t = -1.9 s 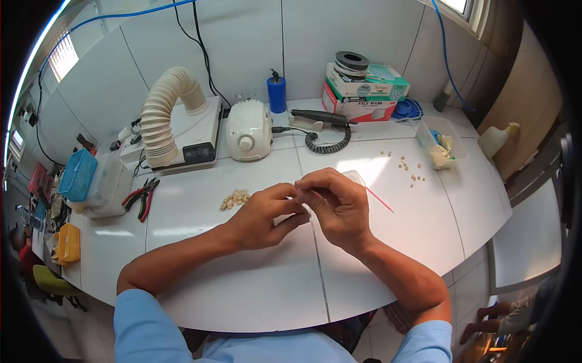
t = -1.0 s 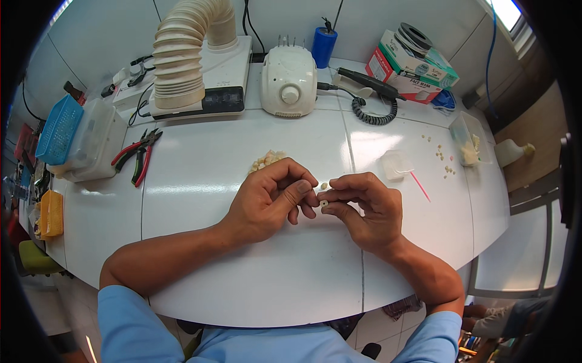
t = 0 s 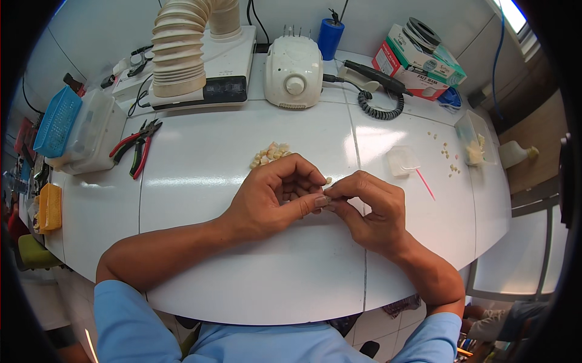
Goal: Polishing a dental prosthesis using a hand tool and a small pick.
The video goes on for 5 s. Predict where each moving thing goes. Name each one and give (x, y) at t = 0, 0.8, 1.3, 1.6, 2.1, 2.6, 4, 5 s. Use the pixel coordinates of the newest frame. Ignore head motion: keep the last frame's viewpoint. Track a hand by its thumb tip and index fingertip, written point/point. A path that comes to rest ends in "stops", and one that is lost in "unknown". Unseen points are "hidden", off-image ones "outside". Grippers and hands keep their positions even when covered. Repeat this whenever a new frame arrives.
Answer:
left hand: (321, 201)/(320, 185) (314, 189)/(319, 186) (320, 199)/(322, 191) (324, 206)/(325, 197) (325, 179)/(322, 178) (329, 180)/(325, 180) (305, 205)/(309, 191) (310, 217)/(316, 200)
right hand: (330, 202)/(328, 191) (330, 199)/(330, 189) (332, 197)/(334, 191) (338, 201)/(340, 197) (332, 55)/(334, 52) (315, 31)/(317, 35) (326, 206)/(328, 200) (329, 208)/(331, 203)

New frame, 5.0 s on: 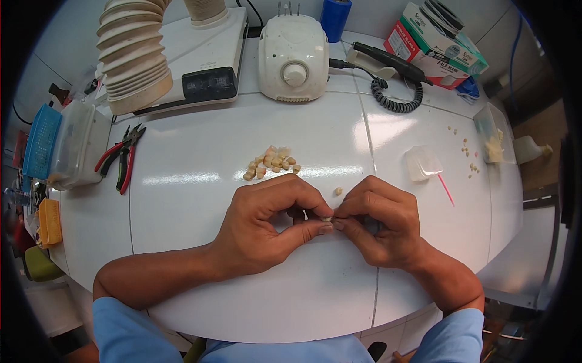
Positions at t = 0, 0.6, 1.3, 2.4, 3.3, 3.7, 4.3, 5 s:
small ivory dental crown: (326, 220) (330, 231) (330, 229) (326, 226) (323, 220) (323, 219) (323, 220) (327, 217)
thin metal dental pick: hidden hidden (340, 230) hidden (335, 220) stops
left hand: (317, 232)/(323, 215) (324, 242)/(324, 225) (322, 240)/(324, 226) (315, 236)/(322, 223) (315, 231)/(313, 216) (314, 230)/(316, 215) (314, 229)/(313, 221) (318, 228)/(317, 215)
right hand: (338, 220)/(341, 217) (342, 228)/(344, 228) (340, 230)/(348, 227) (340, 226)/(337, 222) (348, 225)/(342, 217) (344, 225)/(339, 216) (343, 228)/(337, 222) (344, 224)/(339, 217)

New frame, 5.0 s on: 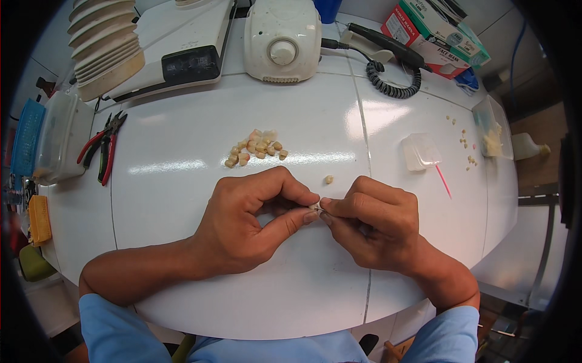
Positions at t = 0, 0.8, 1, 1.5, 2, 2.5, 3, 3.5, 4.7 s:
small ivory dental crown: (316, 208) (307, 199) (310, 201) (306, 206) (297, 209) (294, 211) (295, 213) (294, 211) (297, 219)
thin metal dental pick: (322, 210) (325, 199) (322, 204) (316, 206) (309, 212) (304, 214) (306, 215) (306, 215) (310, 221)
left hand: (307, 220)/(306, 206) (302, 211)/(301, 194) (304, 213)/(303, 196) (298, 215)/(301, 201) (289, 216)/(290, 203) (287, 220)/(288, 206) (287, 219)/(290, 206) (286, 217)/(288, 206) (289, 226)/(287, 225)
right hand: (335, 215)/(330, 208) (338, 204)/(332, 193) (342, 209)/(333, 199) (339, 210)/(337, 205) (331, 221)/(335, 212) (326, 224)/(328, 217) (326, 223)/(332, 220) (326, 221)/(332, 216) (329, 228)/(340, 231)

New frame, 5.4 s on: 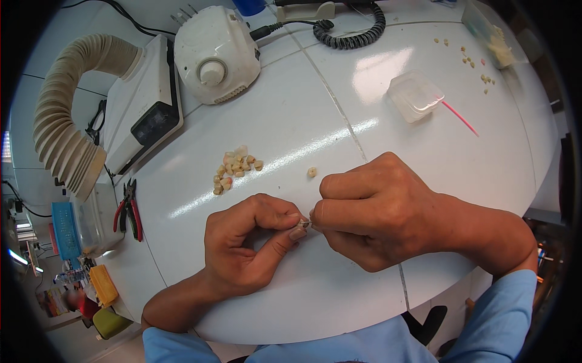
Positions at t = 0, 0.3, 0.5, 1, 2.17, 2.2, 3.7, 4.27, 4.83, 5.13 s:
small ivory dental crown: (304, 222) (302, 222) (303, 223) (305, 225) (318, 213) (319, 213) (315, 226) (313, 225) (306, 222) (306, 223)
thin metal dental pick: (309, 223) (308, 223) (308, 224) (311, 225) (351, 228) (349, 226) (326, 222) (320, 222) (317, 219) (316, 219)
left hand: (295, 229)/(291, 226) (295, 228)/(292, 225) (297, 230)/(293, 225) (298, 232)/(293, 227) (313, 221)/(312, 210) (314, 221)/(312, 210) (303, 232)/(305, 221) (300, 231)/(303, 225) (297, 228)/(298, 219) (298, 229)/(298, 220)
right hand: (335, 223)/(337, 221) (334, 224)/(335, 222) (334, 224)/(337, 221) (335, 224)/(340, 223) (368, 229)/(359, 228) (368, 226)/(359, 226) (348, 225)/(350, 223) (348, 220)/(333, 218) (342, 224)/(346, 222) (342, 224)/(346, 224)

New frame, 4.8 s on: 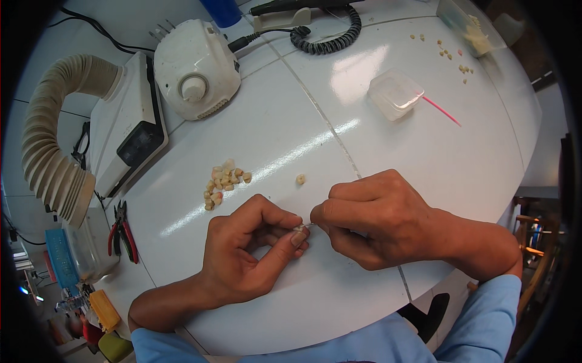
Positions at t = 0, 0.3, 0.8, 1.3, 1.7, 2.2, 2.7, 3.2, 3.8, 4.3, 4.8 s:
small ivory dental crown: (299, 229) (299, 229) (300, 229) (301, 229) (284, 211) (297, 228) (297, 230) stops
thin metal dental pick: (309, 224) (308, 225) (309, 227) (310, 225) (297, 172) (311, 224) (308, 226) (306, 229) stops
left hand: (291, 235)/(291, 226) (291, 236)/(291, 227) (291, 236)/(292, 226) (294, 232)/(296, 224) (282, 220)/(279, 203) (289, 238)/(291, 224) (293, 239)/(294, 224) (295, 240)/(292, 224) (291, 242)/(290, 226) stops
right hand: (335, 226)/(338, 224) (335, 227)/(339, 226) (333, 228)/(339, 227) (338, 222)/(328, 222) (315, 178)/(319, 183) (337, 222)/(332, 221) (333, 226)/(335, 224) (337, 225)/(324, 225) (334, 225)/(329, 228) stops

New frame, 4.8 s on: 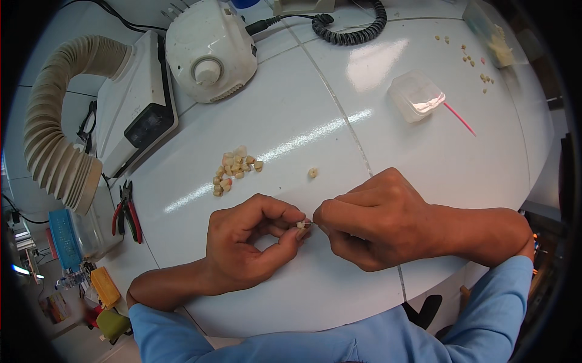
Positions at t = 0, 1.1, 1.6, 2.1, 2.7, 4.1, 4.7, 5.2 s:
small ivory dental crown: (301, 224) (305, 228) (311, 228) (319, 229) stops
thin metal dental pick: (310, 223) (312, 224) (310, 183) (299, 162) (292, 143) hidden hidden hidden
left hand: (295, 232)/(294, 217) (299, 234)/(299, 217) (295, 217)/(304, 204) (333, 276)/(338, 249) (471, 313)/(472, 299) (442, 349)/(453, 354) (449, 359)/(463, 359) (435, 362)/(456, 357)
right hand: (341, 220)/(338, 223) (341, 222)/(337, 224) (337, 187)/(334, 185) (322, 170)/(315, 163) (313, 163)/(301, 151) (380, 200)/(374, 195) (424, 197)/(419, 194) (375, 198)/(369, 192)

